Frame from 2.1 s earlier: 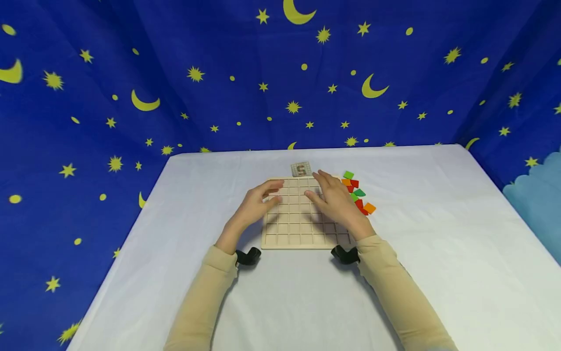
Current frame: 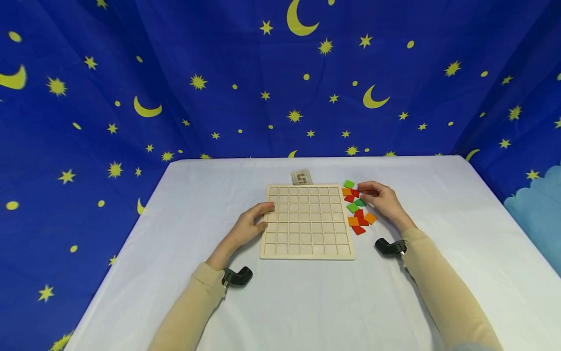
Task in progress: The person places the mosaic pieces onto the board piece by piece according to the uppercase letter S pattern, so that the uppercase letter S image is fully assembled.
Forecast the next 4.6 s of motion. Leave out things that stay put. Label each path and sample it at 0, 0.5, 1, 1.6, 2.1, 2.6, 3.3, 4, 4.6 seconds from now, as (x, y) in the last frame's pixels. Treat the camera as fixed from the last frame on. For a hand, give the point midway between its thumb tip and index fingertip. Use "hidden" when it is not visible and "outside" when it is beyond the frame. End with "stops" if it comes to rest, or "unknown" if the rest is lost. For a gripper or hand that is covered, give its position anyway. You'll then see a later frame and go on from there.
red quarter-circle mosaic piece: (355, 193) (355, 193) (356, 195) (358, 194) (359, 194) (359, 195) (362, 186) (334, 180) (316, 192)
right hand: (358, 190) (358, 190) (357, 193) (357, 192) (358, 193) (356, 194) (359, 185) (329, 179) (313, 191)

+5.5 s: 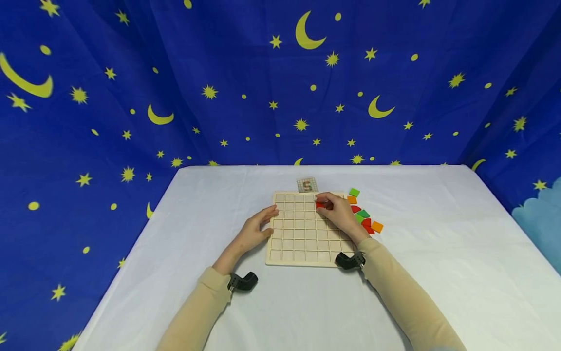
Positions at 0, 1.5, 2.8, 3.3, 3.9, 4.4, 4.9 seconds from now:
orange square mosaic piece: (377, 227) (377, 227) (378, 226) (379, 222) (361, 203) (329, 198) (316, 198)
right hand: (314, 203) (374, 190) (379, 225) (380, 221) (362, 201) (329, 196) (316, 197)

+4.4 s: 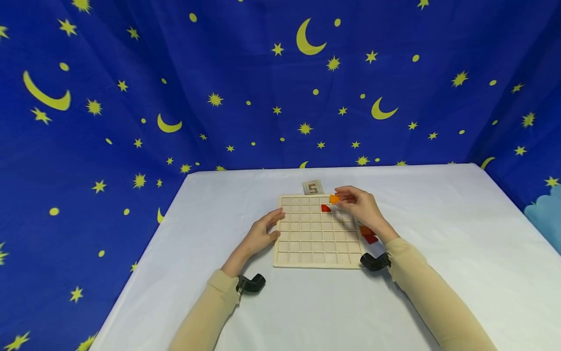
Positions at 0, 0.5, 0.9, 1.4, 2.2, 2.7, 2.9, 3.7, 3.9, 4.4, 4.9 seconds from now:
orange square mosaic piece: (334, 199) (321, 200) (319, 202) (315, 206) stops
right hand: (334, 197) (321, 198) (318, 200) (314, 204) (313, 206) (313, 205) (314, 203) (338, 190) (345, 191) (362, 196) (362, 203)

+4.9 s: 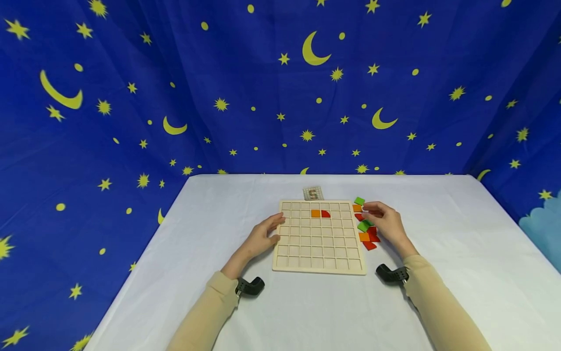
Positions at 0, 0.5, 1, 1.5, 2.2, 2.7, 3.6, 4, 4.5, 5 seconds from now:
red quarter-circle mosaic piece: (359, 216) (359, 215) (360, 216) (360, 215) (360, 214) (360, 208) (327, 197) (312, 201) (306, 208) (306, 211)
right hand: (362, 210) (359, 214) (358, 214) (359, 212) (360, 212) (360, 206) (326, 195) (310, 199) (306, 205) (304, 210)

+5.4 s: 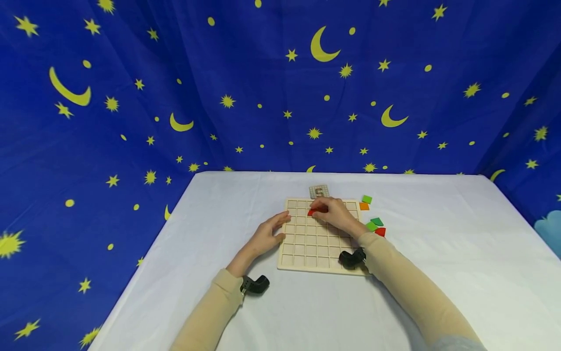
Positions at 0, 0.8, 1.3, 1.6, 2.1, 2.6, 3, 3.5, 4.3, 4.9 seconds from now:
right hand: (310, 211) (309, 211) (309, 198) (315, 188) (352, 178) (370, 185) (372, 191) (369, 196) (369, 198) (370, 190)

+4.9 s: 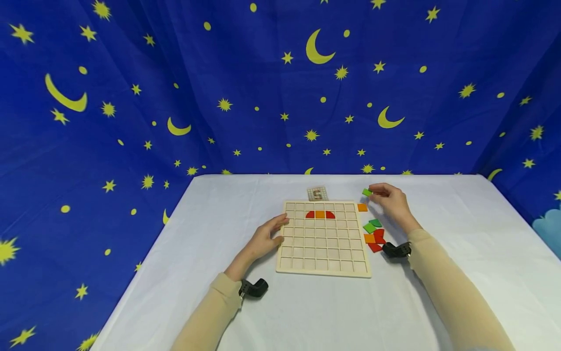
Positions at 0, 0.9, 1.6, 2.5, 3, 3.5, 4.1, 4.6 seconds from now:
light green square mosaic piece: (366, 192) (330, 190) (313, 204) (310, 220) stops
right hand: (368, 191) (331, 189) (314, 203) (310, 219) (309, 222) (308, 222) (308, 221) (311, 211)

